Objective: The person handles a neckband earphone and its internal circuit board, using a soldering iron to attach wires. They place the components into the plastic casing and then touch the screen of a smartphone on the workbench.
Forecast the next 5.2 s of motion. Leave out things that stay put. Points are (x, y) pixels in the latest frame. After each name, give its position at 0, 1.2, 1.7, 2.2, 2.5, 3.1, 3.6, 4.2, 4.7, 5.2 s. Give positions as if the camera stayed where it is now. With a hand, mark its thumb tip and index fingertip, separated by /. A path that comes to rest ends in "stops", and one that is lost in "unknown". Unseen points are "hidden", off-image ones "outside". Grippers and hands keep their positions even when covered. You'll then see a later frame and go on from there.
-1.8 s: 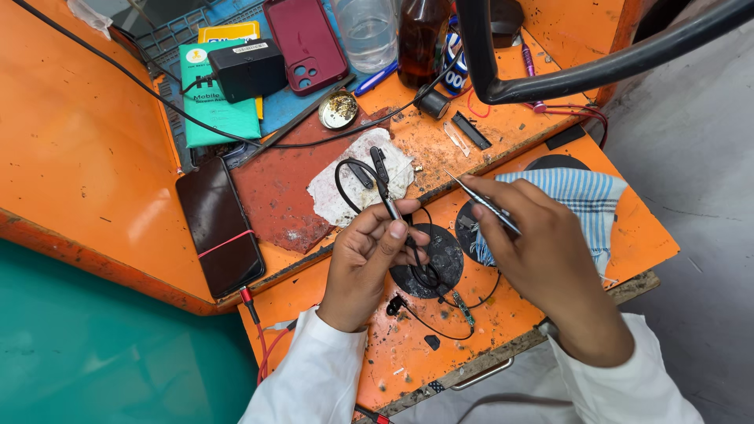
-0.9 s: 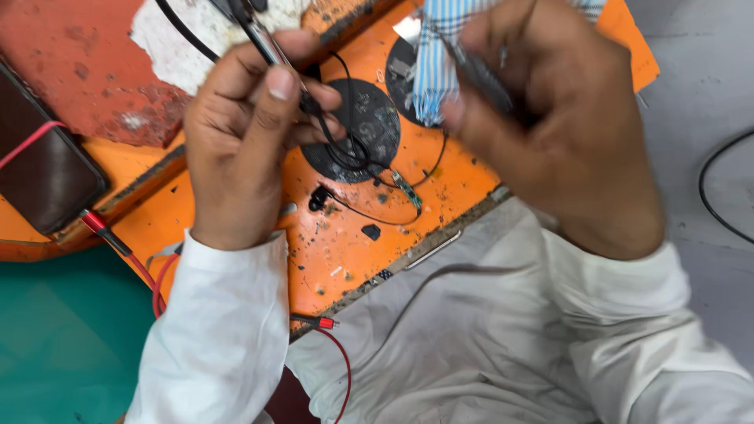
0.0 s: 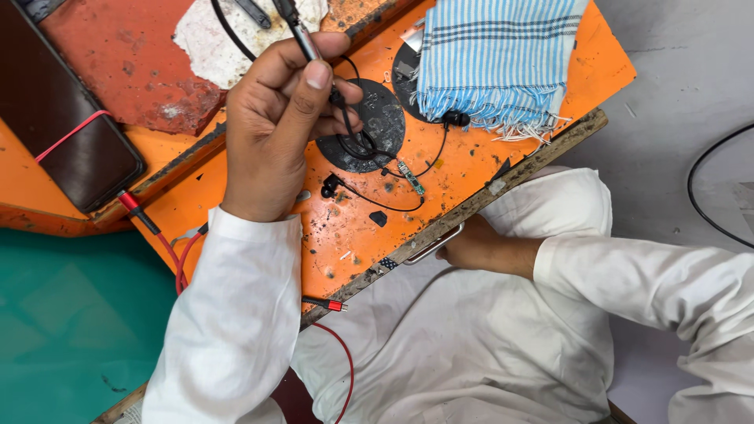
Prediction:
black neckband earphone with exposed circuit board: (313, 59) (315, 57) (313, 52) (308, 52) (308, 51) (309, 50) (310, 48) (316, 44) stops
slim metal precision screwdriver: hidden hidden hidden hidden hidden hidden hidden (445, 303) (482, 336) (506, 349)
right hand: (438, 255)/(434, 239) (437, 260)/(429, 246) (434, 261)/(428, 248) (433, 261)/(428, 250) (432, 260)/(428, 250) (433, 258)/(430, 252) (421, 255)/(418, 247) (463, 304)/(460, 290) (512, 327)/(510, 306) (504, 354)/(494, 338)

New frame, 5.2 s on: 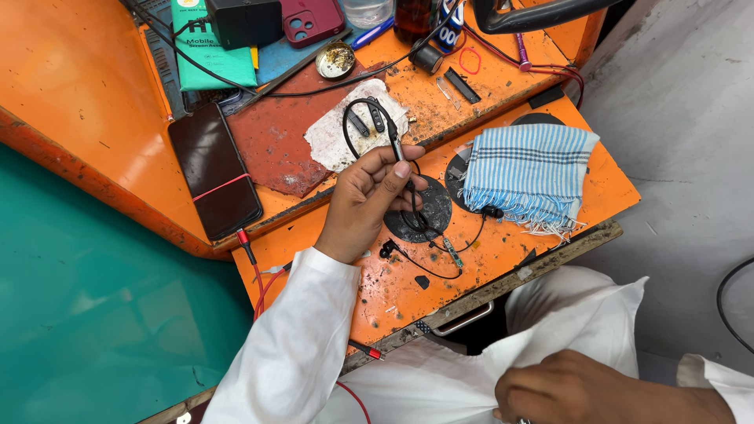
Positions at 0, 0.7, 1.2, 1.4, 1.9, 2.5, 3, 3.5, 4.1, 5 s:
black neckband earphone with exposed circuit board: (398, 154) (392, 146) (410, 161) (401, 166) (409, 172) (405, 173) (404, 182) (397, 178) (392, 185) (395, 204)
slim metal precision screwdriver: (523, 420) (440, 77) (466, 178) (467, 173) (469, 171) (470, 167) (458, 167) (467, 169) (464, 171) (447, 178)
left hand: (402, 166)/(418, 154) (399, 158)/(411, 144) (418, 171)/(422, 150) (417, 172)/(413, 153) (421, 175)/(417, 163) (415, 174)/(410, 165) (415, 182)/(409, 161) (416, 179)/(412, 161) (414, 185)/(411, 172) (420, 191)/(413, 183)
right hand: outside/(512, 407) (429, 82)/(433, 70) (432, 185)/(436, 185) (431, 180)/(435, 178) (435, 176)/(469, 185) (434, 179)/(448, 181) (444, 186)/(443, 192) (427, 188)/(428, 173) (427, 189)/(425, 178) (421, 196)/(427, 195)

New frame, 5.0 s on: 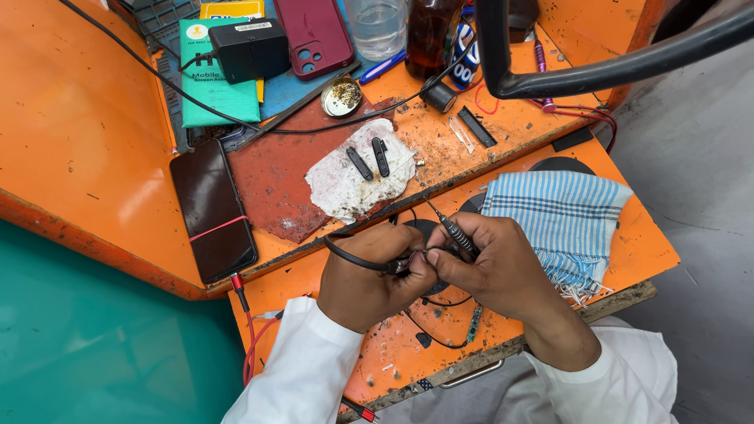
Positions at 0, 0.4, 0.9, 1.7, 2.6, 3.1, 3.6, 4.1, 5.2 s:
black neckband earphone with exposed circuit board: (398, 266) (380, 254) (386, 256) (385, 257) (390, 256) (390, 256) (391, 261) (395, 264) (368, 268)
slim metal precision screwdriver: (458, 237) (469, 227) (473, 226) (476, 230) (488, 232) (485, 231) (482, 235) (474, 241) (493, 221)
left hand: (426, 257)/(418, 248) (403, 250)/(397, 240) (411, 257)/(406, 249) (415, 262)/(414, 259) (403, 265)/(419, 257) (405, 269)/(417, 252) (417, 272)/(419, 263) (425, 278)/(422, 268) (403, 263)/(404, 259)
right hand: (428, 256)/(436, 253) (440, 245)/(447, 246) (443, 247)/(448, 242) (445, 253)/(446, 246) (471, 260)/(464, 257) (469, 257)/(463, 256) (462, 261)/(459, 259) (443, 271)/(449, 267) (508, 222)/(456, 224)

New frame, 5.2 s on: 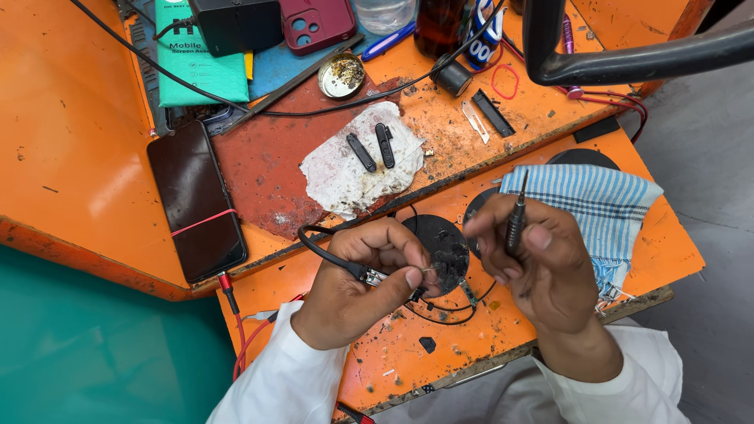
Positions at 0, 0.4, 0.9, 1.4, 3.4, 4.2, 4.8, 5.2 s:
black neckband earphone with exposed circuit board: (375, 278) (373, 275) (384, 275) (395, 278) (352, 243) (351, 241) (352, 252) (383, 275)
slim metal precision screwdriver: (516, 224) (494, 220) (476, 190) stops
left hand: (415, 274)/(416, 268) (406, 266)/(411, 263) (406, 260)/(410, 255) (402, 256)/(404, 251) (343, 217)/(350, 211) (343, 216)/(349, 212) (378, 232)/(366, 175) (433, 266)/(423, 222)
right hand: (541, 233)/(475, 228) (494, 231)/(489, 208) (478, 226)/(471, 203) (472, 235)/(458, 215) (490, 335)/(459, 250) (488, 332)/(460, 250) (458, 273)/(470, 255) (455, 275)/(453, 256)

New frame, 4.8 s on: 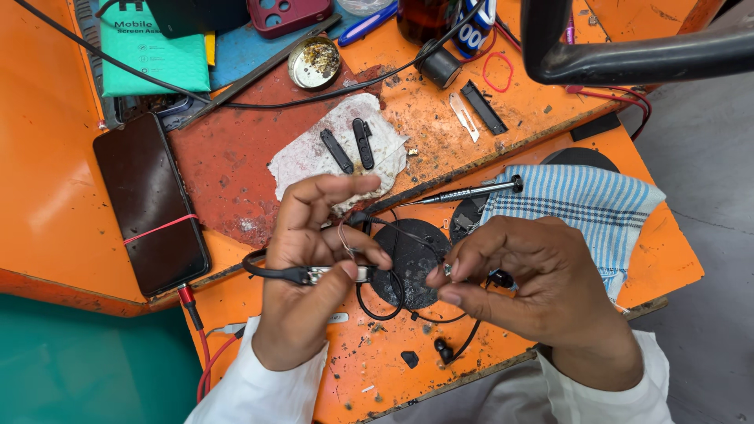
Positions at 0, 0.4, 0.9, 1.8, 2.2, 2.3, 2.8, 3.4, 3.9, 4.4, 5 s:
black neckband earphone with exposed circuit board: (328, 276) (363, 298) (366, 299) (366, 302) (299, 302) (286, 301) (287, 296) (273, 291) (275, 297) (271, 309) (267, 306)
left hand: (357, 256)/(344, 185) (420, 291)/(410, 240) (412, 296)/(409, 277) (409, 303)/(414, 298) (353, 299)/(355, 289) (327, 300)/(337, 286) (289, 280)/(300, 269) (259, 267)/(275, 249) (255, 276)/(268, 251) (247, 288)/(262, 258) (241, 278)/(252, 254)
right hand: (448, 296)/(461, 277) (445, 296)/(443, 275) (441, 300)/(442, 281) (448, 316)/(448, 301) (478, 253)/(475, 226) (486, 226)/(490, 208) (505, 309)/(518, 290) (484, 361)/(496, 333) (352, 388)/(352, 332) (339, 375)/(358, 346) (379, 329)/(389, 300)

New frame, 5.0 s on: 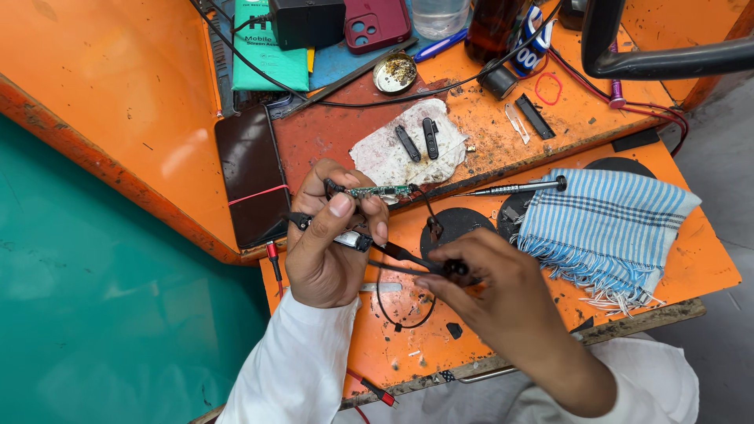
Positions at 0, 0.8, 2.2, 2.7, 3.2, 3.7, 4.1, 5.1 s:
black neckband earphone with exposed circuit board: (346, 238) (347, 217) (393, 229) (407, 231) (396, 239) (373, 219) (392, 237) (413, 241)
left hand: (341, 200)/(348, 188) (331, 175)/(334, 161) (405, 201)/(409, 199) (436, 216)/(442, 205) (431, 215)/(438, 209) (399, 187)/(404, 178) (422, 213)/(430, 205) (465, 238)/(469, 218)
right hand: (427, 279)/(437, 256) (650, 365)/(649, 330) (590, 370)/(574, 346) (582, 336)/(560, 315) (459, 260)/(481, 225) (478, 248)/(477, 241) (499, 227)/(510, 202) (487, 241)/(480, 235)

